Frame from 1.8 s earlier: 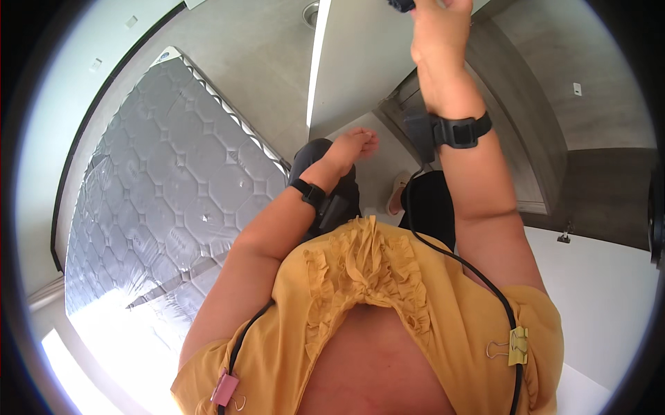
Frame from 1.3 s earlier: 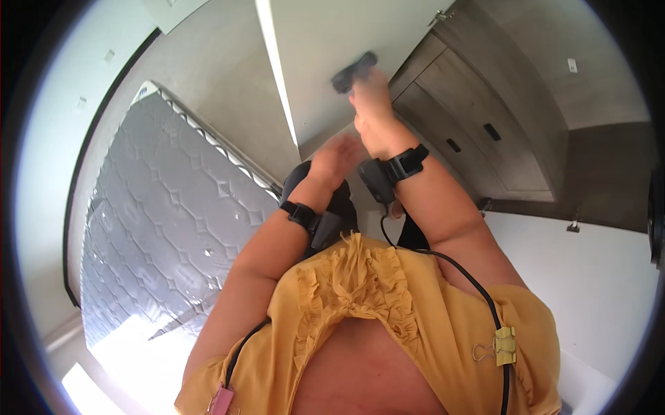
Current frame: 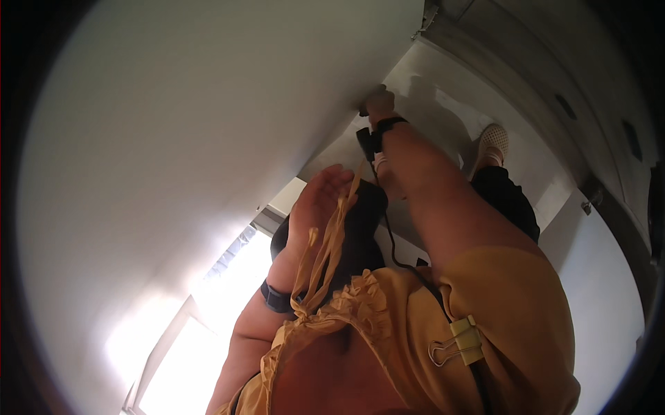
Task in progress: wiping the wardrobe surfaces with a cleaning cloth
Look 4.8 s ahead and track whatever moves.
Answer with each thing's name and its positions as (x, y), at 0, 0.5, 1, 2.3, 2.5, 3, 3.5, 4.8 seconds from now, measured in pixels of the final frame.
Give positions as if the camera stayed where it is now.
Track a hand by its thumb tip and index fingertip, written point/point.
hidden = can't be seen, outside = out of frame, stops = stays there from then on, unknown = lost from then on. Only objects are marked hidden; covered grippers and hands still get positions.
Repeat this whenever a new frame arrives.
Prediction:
dark gray cleaning cloth: (369, 101) (394, 79) (251, 27) (366, 107) (382, 123) (342, 132) (353, 108) (335, 146)
left hand: (317, 174)/(337, 167) (341, 162)/(361, 156) (362, 150)/(381, 146) (421, 219)/(426, 205) (392, 200)/(405, 190) (371, 202)/(386, 193) (365, 194)/(377, 184) (412, 274)/(419, 277)
right hand: (371, 92)/(373, 93) (392, 71)/(392, 71) (210, 38)/outside (369, 119)/(363, 105) (383, 118)/(386, 110) (347, 148)/(345, 137) (345, 102)/(347, 100) (328, 137)/(321, 141)

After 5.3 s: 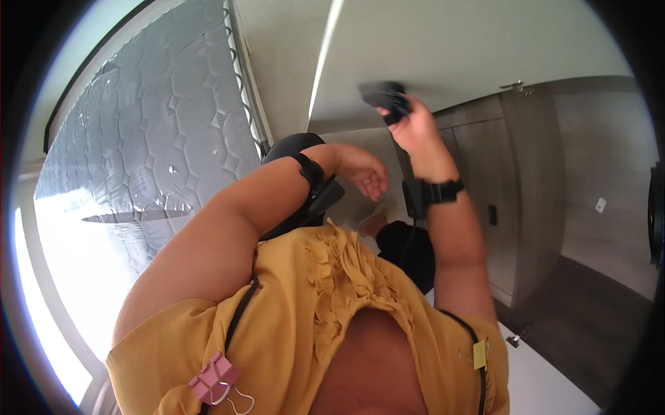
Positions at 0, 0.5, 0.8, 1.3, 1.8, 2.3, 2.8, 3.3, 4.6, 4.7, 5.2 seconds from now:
dark gray cleaning cloth: (387, 100) (372, 168) (327, 143) outside (328, 95) (324, 118) (325, 122) (323, 136) (334, 86) (337, 80) (320, 68)
left hand: (384, 178)/(383, 191) (373, 142)/(401, 171) (330, 131)/(341, 125) outside (323, 105)/(327, 80) (317, 104)/(321, 108) (321, 128)/(324, 130) (318, 148)/(320, 144) (331, 86)/(344, 81) (331, 76)/(352, 64) (315, 77)/(330, 64)
right hand: (403, 92)/(388, 89) (386, 167)/(383, 138) (374, 161)/(386, 128) (379, 156)/(379, 135) (380, 163)/(375, 150) (364, 144)/(359, 131) (389, 143)/(385, 135) (379, 146)/(374, 142) (383, 149)/(377, 141) (380, 142)/(375, 135) (374, 144)/(369, 137)

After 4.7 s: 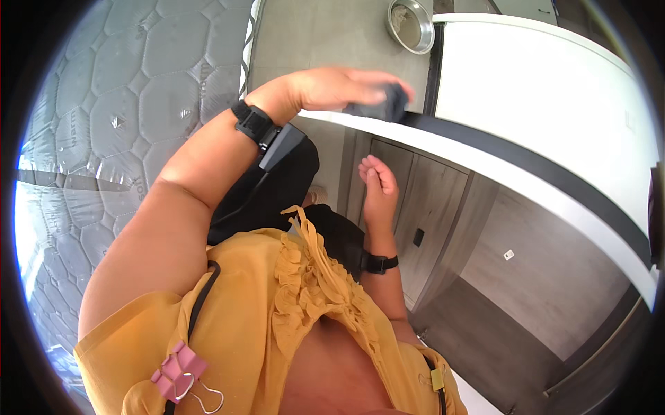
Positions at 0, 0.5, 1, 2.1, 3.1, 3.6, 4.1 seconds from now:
dark gray cleaning cloth: (380, 103) (363, 73) (372, 39) (639, 238) (586, 201) (557, 186) hidden
left hand: (382, 100)/(401, 94) (355, 81)/(372, 72) (373, 45)/(388, 26) (628, 226)/(629, 240) unknown
right hand: (371, 168)/(367, 157) (363, 165)/(359, 154) (377, 169)/(373, 157) (412, 235)/(413, 222) (628, 227)/(634, 237) (520, 168)/(556, 183) (564, 199)/(587, 208)

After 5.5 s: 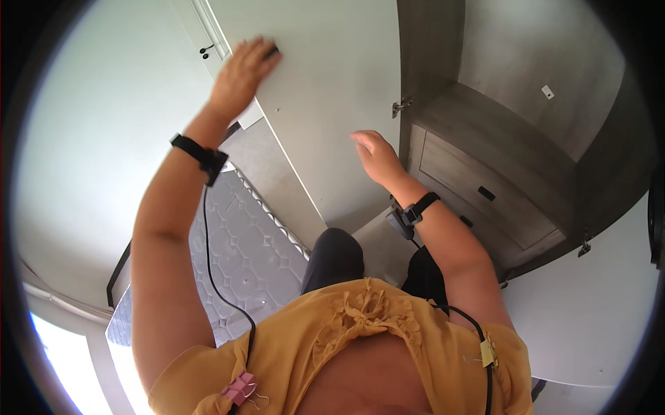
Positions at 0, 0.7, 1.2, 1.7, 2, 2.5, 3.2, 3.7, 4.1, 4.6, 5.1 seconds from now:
dark gray cleaning cloth: (268, 51) (379, 29) (404, 102) (358, 175) (366, 178) (353, 182) (349, 186) (351, 175) (350, 179) (336, 166) (340, 163)
left hand: (259, 67)/(280, 51) (392, 40)/(399, 33) (399, 103)/(406, 99) (347, 163)/(368, 163) (346, 174)/(358, 175) (338, 174)/(344, 171) (332, 189)/(335, 180) (339, 197)/(335, 180) (342, 183)/(337, 173) (325, 171)/(318, 160) (334, 182)/(334, 163)
right hand: (361, 144)/(354, 134) (381, 136)/(382, 124) (397, 155)/(397, 147) (367, 166)/(369, 155) (368, 162)/(367, 159) (355, 163)/(356, 157) (351, 174)/(344, 159) (370, 170)/(359, 160) (354, 168)/(358, 158) (353, 163)/(349, 165) (345, 158)/(338, 157)

